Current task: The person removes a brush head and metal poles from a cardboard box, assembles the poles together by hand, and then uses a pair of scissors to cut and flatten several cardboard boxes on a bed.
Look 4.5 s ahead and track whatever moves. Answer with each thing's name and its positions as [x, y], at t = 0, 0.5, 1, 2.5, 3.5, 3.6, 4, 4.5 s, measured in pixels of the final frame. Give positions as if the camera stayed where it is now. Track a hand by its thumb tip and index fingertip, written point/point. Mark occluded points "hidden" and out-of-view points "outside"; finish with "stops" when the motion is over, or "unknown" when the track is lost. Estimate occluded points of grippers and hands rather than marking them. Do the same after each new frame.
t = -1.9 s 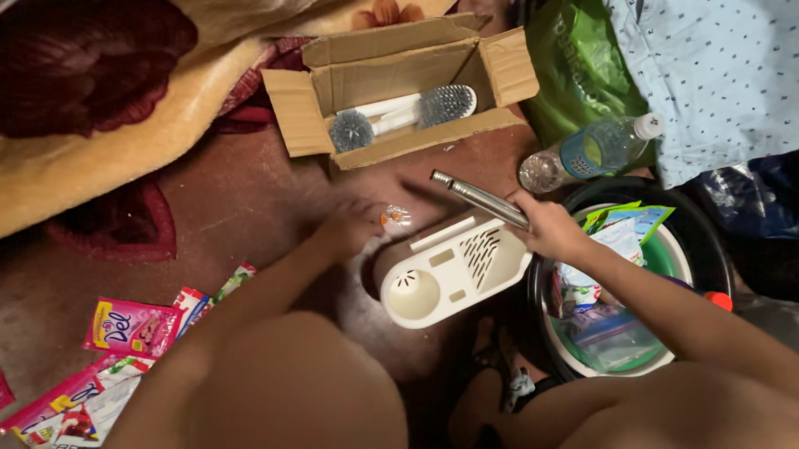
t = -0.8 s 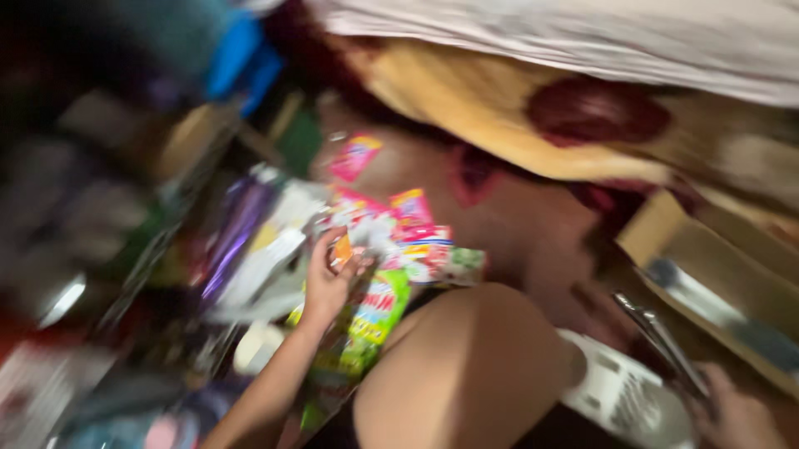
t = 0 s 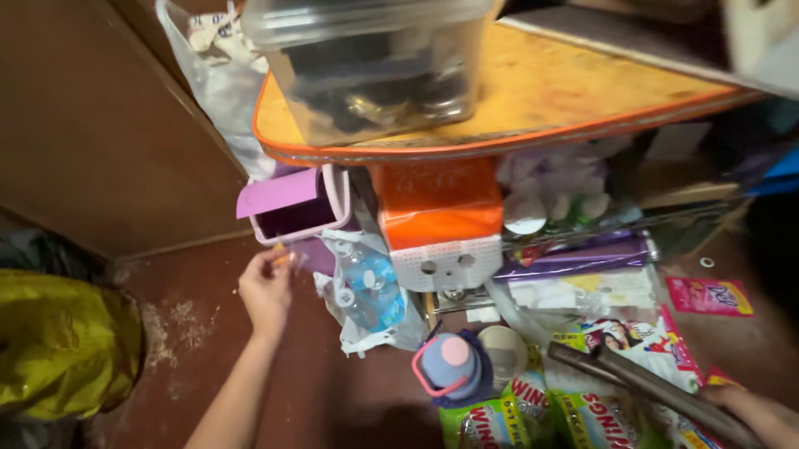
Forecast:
small clear and orange plastic wrapper: [286, 259] [377, 287] hidden hidden hidden hidden hidden hidden
threaded steel pole: [674, 399] [728, 404] outside outside outside outside outside hidden
second threaded steel pole: [612, 374] [672, 382] [781, 413] outside outside stops
left hand: [292, 253]/[289, 248] [375, 295]/[378, 296] [576, 429]/[554, 411] outside outside outside unknown
right hand: [676, 395]/[679, 357] [710, 432]/[708, 392] outside outside outside outside outside unknown

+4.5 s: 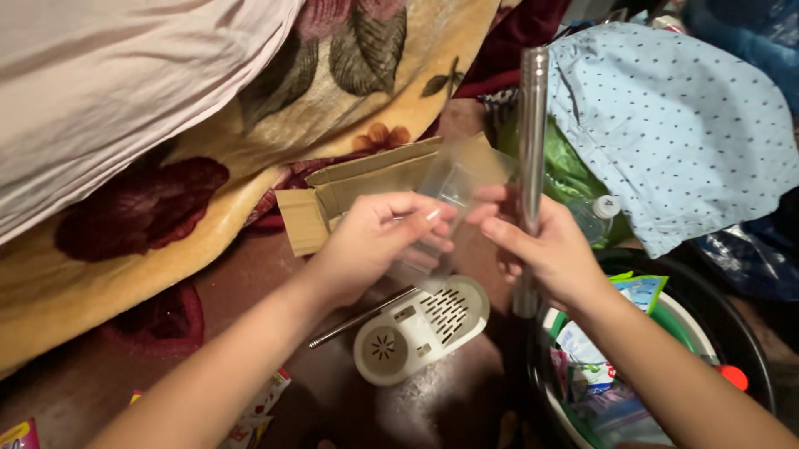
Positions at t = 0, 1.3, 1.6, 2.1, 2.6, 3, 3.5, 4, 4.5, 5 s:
threaded steel pole: [531, 181] [598, 202] [614, 202] [642, 197] [603, 191] [594, 190] [583, 213] [581, 217] [575, 216] [577, 209]
clear plastic adhesive wall mount: [452, 206] [513, 219] [530, 214] [532, 208] [523, 186] [528, 174] [534, 170] [548, 176] [543, 175] [519, 193]
left hand: [433, 217]/[452, 215] [470, 261]/[470, 248] [472, 265]/[478, 245] [464, 253]/[474, 237] [475, 255]/[477, 235] [487, 273]/[493, 251] [506, 306]/[513, 286] [494, 320]/[495, 304] [499, 320]/[509, 301] [486, 276]/[492, 231]
right hand: [490, 225]/[483, 200] [532, 227]/[536, 209] [550, 220]/[555, 197] [594, 204]/[587, 190] [529, 237]/[518, 205] [503, 258]/[507, 198] [535, 269]/[505, 208] [546, 262]/[507, 235] [535, 260]/[512, 227] [519, 250]/[500, 225]

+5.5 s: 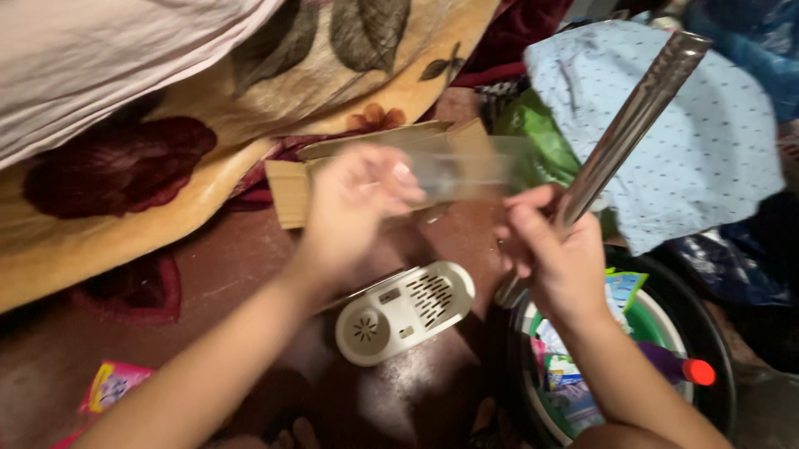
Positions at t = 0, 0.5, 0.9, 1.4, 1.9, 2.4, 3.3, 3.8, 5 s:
threaded steel pole: [602, 166] [537, 188] [513, 192] [487, 196] [436, 236] [449, 237] [452, 229] [440, 228] [461, 242]
clear plastic adhesive wall mount: [468, 172] [231, 194] outside hidden hidden hidden hidden hidden hidden
white oval brush head with grey bristles: [428, 182] [428, 182] [428, 182] [428, 182] [429, 197] [421, 189] [351, 180] [343, 201] [359, 283]
open cardboard box: [397, 165] [397, 165] [397, 165] [397, 165] [381, 168] [382, 177] [377, 179] [375, 181] [395, 180]
left hand: [397, 169]/[399, 157] [167, 186]/[165, 179] outside [232, 89]/[233, 69] [394, 212]/[400, 192] [416, 219]/[415, 172] [315, 177]/[348, 192] [339, 202]/[355, 202] [357, 282]/[360, 259]
right hand: [524, 210]/[516, 210] [505, 210]/[496, 209] [484, 220]/[477, 216] [465, 226]/[467, 205] [453, 255]/[445, 217] [450, 258]/[452, 227] [448, 252]/[446, 237] [445, 250]/[449, 225] [481, 273]/[474, 255]

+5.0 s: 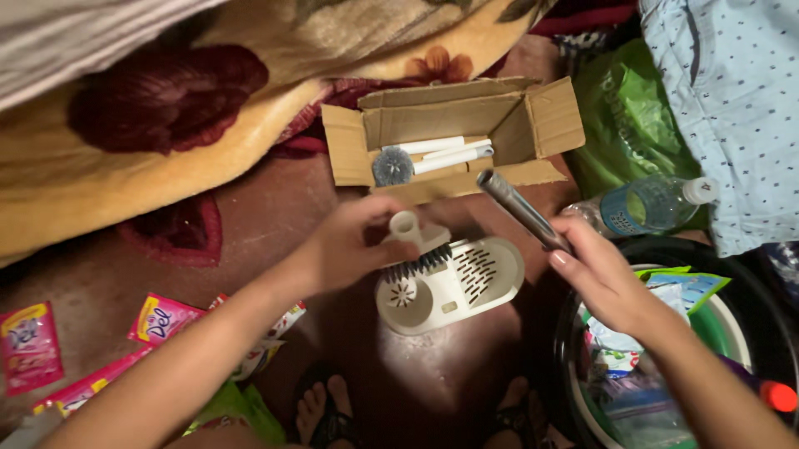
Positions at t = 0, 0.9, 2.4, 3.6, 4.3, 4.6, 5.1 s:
threaded steel pole: [531, 218] [690, 251] [579, 246] [557, 259] [510, 183] [502, 106] [430, 79]
white oval brush head with grey bristles: [416, 253] [330, 174] [327, 168] [353, 141] [270, 89] [286, 80] [213, 112]
left hand: [413, 252]/[416, 226] [455, 253]/[453, 220] [425, 234]/[437, 205] [425, 216]/[435, 191] [372, 158]/[382, 119] [372, 135]/[379, 115] [330, 123]/[346, 92]
right hand: [550, 256]/[543, 234] [660, 277]/[653, 232] [548, 272]/[584, 234] [575, 271]/[563, 269] [561, 210]/[561, 218] [546, 116]/[571, 77] [501, 87]/[448, 36]

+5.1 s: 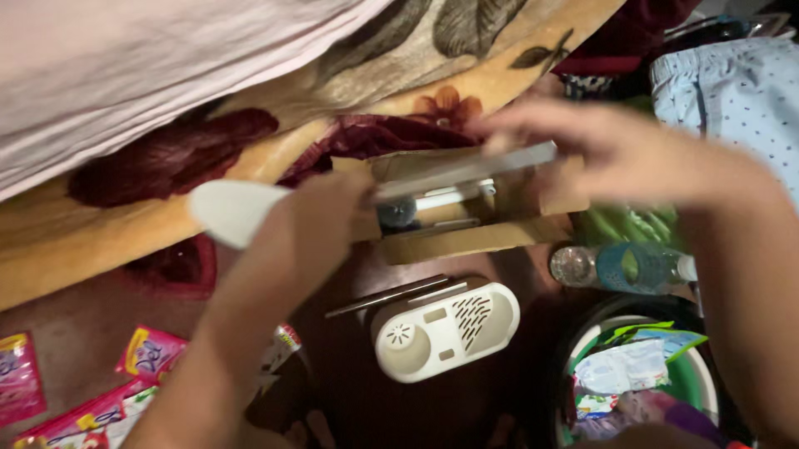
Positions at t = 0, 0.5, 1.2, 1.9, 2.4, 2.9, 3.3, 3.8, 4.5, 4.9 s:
threaded steel pole: [456, 173] [425, 143] [464, 169] [510, 209] [490, 231] [435, 229] [407, 229] [456, 216] [466, 229] [497, 267]
white oval brush head with grey bristles: [237, 212] [226, 242] [224, 246] [189, 275] [196, 262] [176, 248] [164, 268] [169, 229] [182, 173] [211, 215]
white plastic handle grip: [456, 196] [451, 204] [532, 186] [677, 196] [714, 237] [654, 257] [648, 226] [643, 205] [584, 241] [620, 300]
left hand: [351, 209]/[369, 180] [349, 203]/[352, 164] [391, 219]/[387, 193] [424, 244]/[398, 218] [432, 253]/[405, 225] [380, 250]/[370, 222] [354, 253]/[352, 246] [398, 240]/[391, 199] [411, 224]/[410, 200] [460, 281]/[417, 238]
right hand: [527, 195]/[476, 133] [445, 209]/[441, 200] [536, 206]/[542, 174] [663, 218]/[701, 191] [655, 250]/[671, 232] [596, 279]/[618, 246] [766, 263]/outside [740, 226]/[715, 205] [602, 272]/[602, 244] [569, 304]/[559, 293]

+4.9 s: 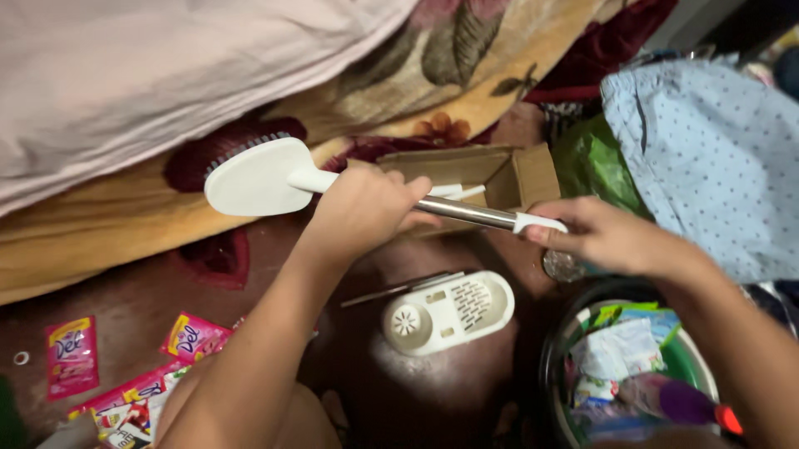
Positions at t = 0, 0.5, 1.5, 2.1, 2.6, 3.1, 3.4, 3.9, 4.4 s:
threaded steel pole: [462, 211] [464, 227] [466, 229] [488, 307] [531, 310] [525, 302] [560, 267] [573, 266] [573, 266]
white oval brush head with grey bristles: [258, 176] [265, 168] [498, 283] [498, 314] [490, 311] [484, 305] [510, 278] stops
white plastic handle grip: [556, 229] [557, 253] [454, 148] [512, 307] [655, 312] [623, 296] [668, 241] [676, 247] [676, 247]
white slotted brush holder: [448, 313] [448, 313] [448, 313] [448, 313] [439, 313] [456, 314] [485, 288] stops
left hand: [436, 224]/[404, 195] [445, 244]/[411, 209] [448, 231]/[457, 202] [487, 317]/[490, 304] [507, 325]/[506, 303] [437, 334]/[399, 294] [456, 317]/[429, 276] [409, 191]/[419, 178] [413, 206]/[416, 204]
right hand: [518, 235]/[515, 236] [513, 261]/[516, 264] [565, 221]/[553, 221] [516, 298]/[513, 288] [503, 307]/[496, 281] [514, 314]/[510, 295] [543, 279]/[541, 266] [568, 310]/[563, 295] [499, 321]/[493, 312]

